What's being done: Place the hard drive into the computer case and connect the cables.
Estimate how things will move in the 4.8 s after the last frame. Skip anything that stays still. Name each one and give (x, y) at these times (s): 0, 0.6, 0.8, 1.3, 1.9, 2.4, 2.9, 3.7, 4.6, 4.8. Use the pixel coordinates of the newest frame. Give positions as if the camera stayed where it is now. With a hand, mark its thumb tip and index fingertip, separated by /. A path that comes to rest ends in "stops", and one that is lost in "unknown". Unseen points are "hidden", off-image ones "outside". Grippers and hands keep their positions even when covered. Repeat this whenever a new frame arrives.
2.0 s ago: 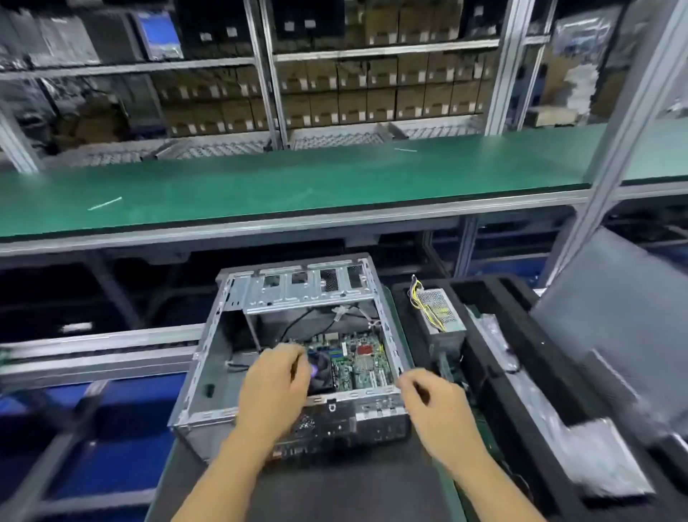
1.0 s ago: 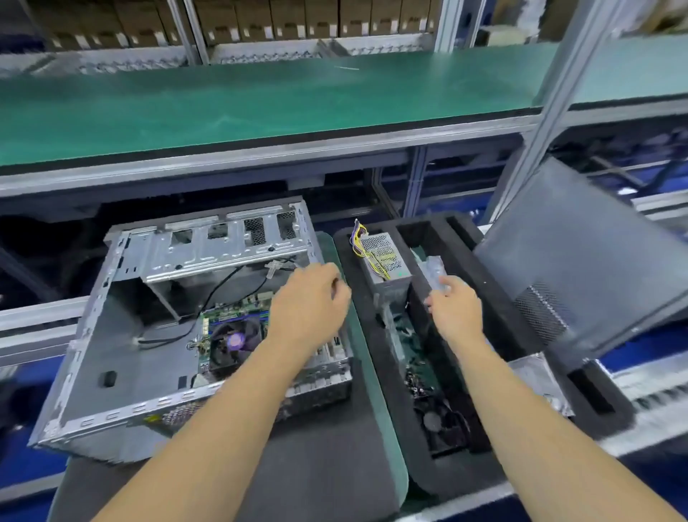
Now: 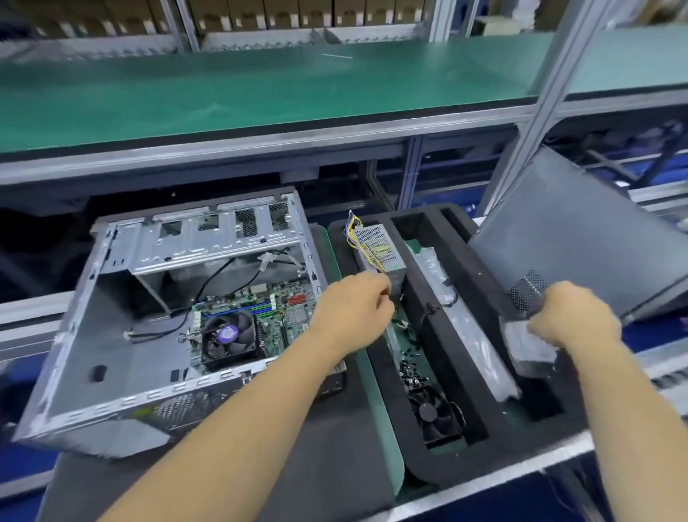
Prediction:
hard drive with green circuit board: (529, 347) (238, 302) (236, 308) (226, 272) (255, 284) (265, 278) (266, 264) (272, 256) stops
left hand: (384, 295)/(382, 301) (232, 306)/(229, 282) (233, 323)/(230, 299) (194, 270)/(207, 268) (244, 298)/(253, 293) (253, 289)/(252, 273) (237, 302)/(242, 283) (258, 314)/(265, 321) (296, 306)/(285, 319) (293, 304)/(283, 319)
right hand: (546, 327)/(550, 317) (295, 285)/(289, 243) (264, 291)/(277, 281) (263, 287)/(265, 285) (265, 285)/(260, 292) (276, 281)/(274, 285) (283, 246)/(286, 262) (289, 244)/(273, 254) (353, 263)/(381, 241) (363, 243)/(386, 227)

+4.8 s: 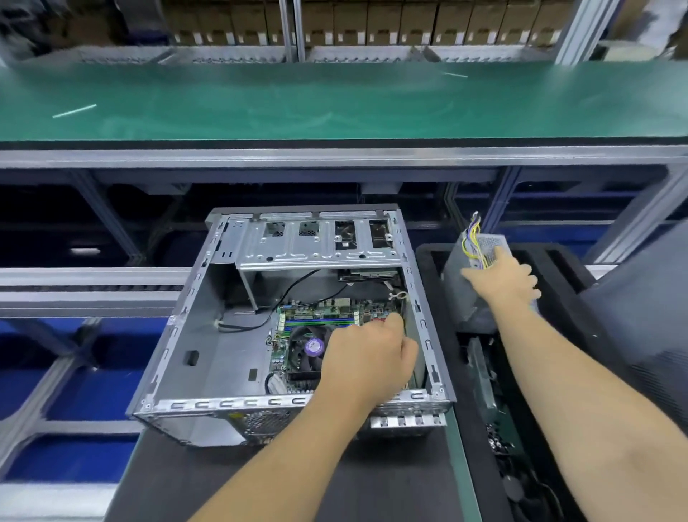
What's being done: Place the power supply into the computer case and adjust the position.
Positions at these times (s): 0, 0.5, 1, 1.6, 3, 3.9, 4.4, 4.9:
gray power supply with cables: (476, 282) (439, 213) (275, 286) (253, 294) (245, 330) (237, 338) (242, 344) (227, 343)
left hand: (397, 336)/(384, 350) (353, 252)/(342, 240) (247, 294)/(203, 240) (232, 288)/(190, 246) (210, 315)/(205, 293) (208, 331)/(198, 335) (260, 343)/(238, 294) (155, 303)/(179, 300)
right hand: (461, 276)/(489, 262) (482, 227)/(504, 185) (351, 254)/(340, 267) (291, 236)/(317, 255) (245, 288)/(263, 298) (239, 298)/(262, 302) (250, 314)/(267, 290) (188, 340)/(235, 284)

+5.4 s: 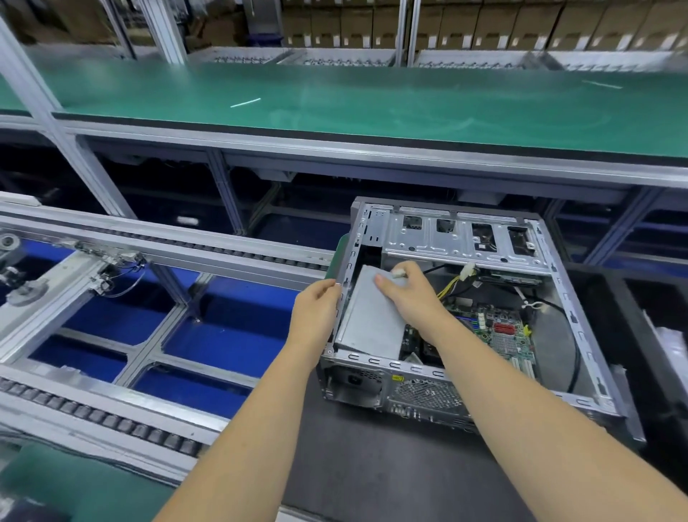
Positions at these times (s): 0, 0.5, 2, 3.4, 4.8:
left hand: (336, 285)/(341, 281) (363, 300)/(346, 280) (365, 278)/(345, 279) (345, 269)/(346, 286) (294, 283)/(311, 291)
right hand: (376, 275)/(390, 279) (375, 269)/(383, 266) (374, 261)/(378, 275) (364, 325)/(374, 262) (364, 283)/(377, 282)

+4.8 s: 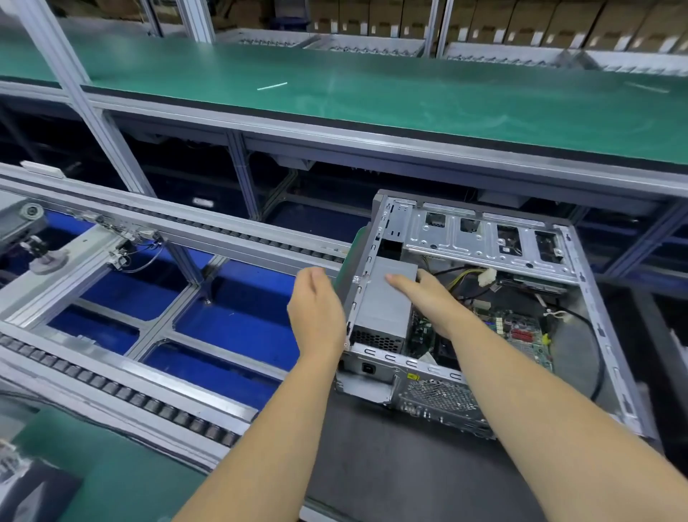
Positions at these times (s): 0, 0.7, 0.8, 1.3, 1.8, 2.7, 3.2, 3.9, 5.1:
left hand: (314, 273)/(331, 283) (433, 387)/(365, 355) (432, 388)/(367, 357) (430, 385)/(379, 356) (435, 388)/(378, 355) (441, 392)/(358, 352) (439, 389)/(364, 350) (446, 401)/(370, 373) (419, 399)/(317, 330)
right hand: (383, 279)/(395, 278) (395, 254)/(390, 268) (396, 254)/(387, 267) (415, 254)/(403, 272) (397, 254)/(396, 260) (389, 261)/(382, 273) (397, 257)/(387, 271) (396, 252)/(397, 268) (391, 256)/(381, 275)

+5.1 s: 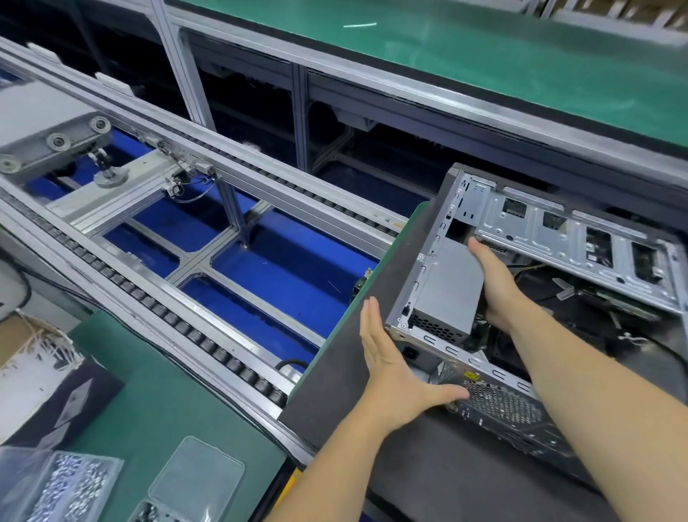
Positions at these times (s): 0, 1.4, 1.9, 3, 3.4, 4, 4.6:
left hand: (474, 396)/(375, 299) (462, 381)/(383, 299) (502, 394)/(407, 339) (507, 407)/(425, 339) (511, 405)/(425, 340) (515, 406)/(418, 328) (519, 410)/(427, 329)
right hand: (466, 238)/(446, 256) (472, 241)/(449, 254) (459, 250)/(447, 257) (463, 257)/(450, 268) (462, 258)/(450, 268) (466, 252)/(451, 264) (468, 247)/(449, 255)

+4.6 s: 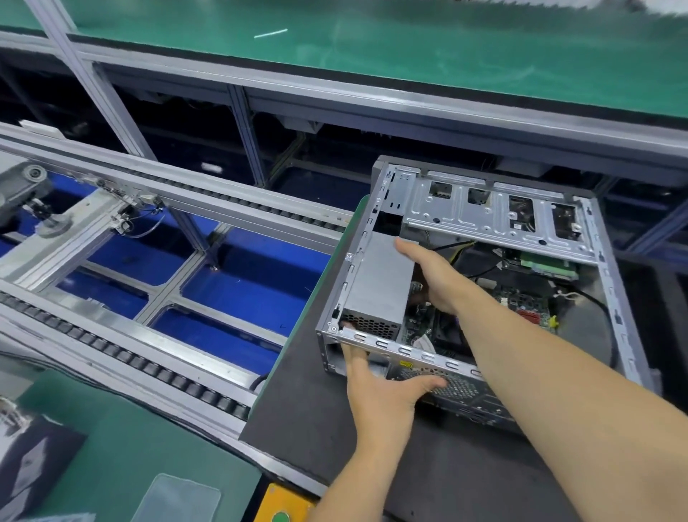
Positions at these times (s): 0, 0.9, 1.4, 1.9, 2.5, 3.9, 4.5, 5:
gray power supply with cables: (378, 284) (378, 287) (379, 289) (377, 289) (378, 294) (372, 292) (373, 297) (381, 290)
left hand: (451, 383)/(364, 322) (318, 301)/(328, 308) (362, 226)/(375, 245) (361, 225)/(364, 235) (355, 225)/(361, 246) (350, 224)/(353, 238) (355, 219)/(357, 241) (355, 225)/(358, 242)
right hand: (389, 236)/(384, 245) (396, 234)/(394, 247) (391, 232)/(380, 245) (387, 232)/(376, 248) (370, 255)/(376, 239) (382, 322)/(362, 230) (371, 317)/(360, 255) (384, 241)/(375, 255)

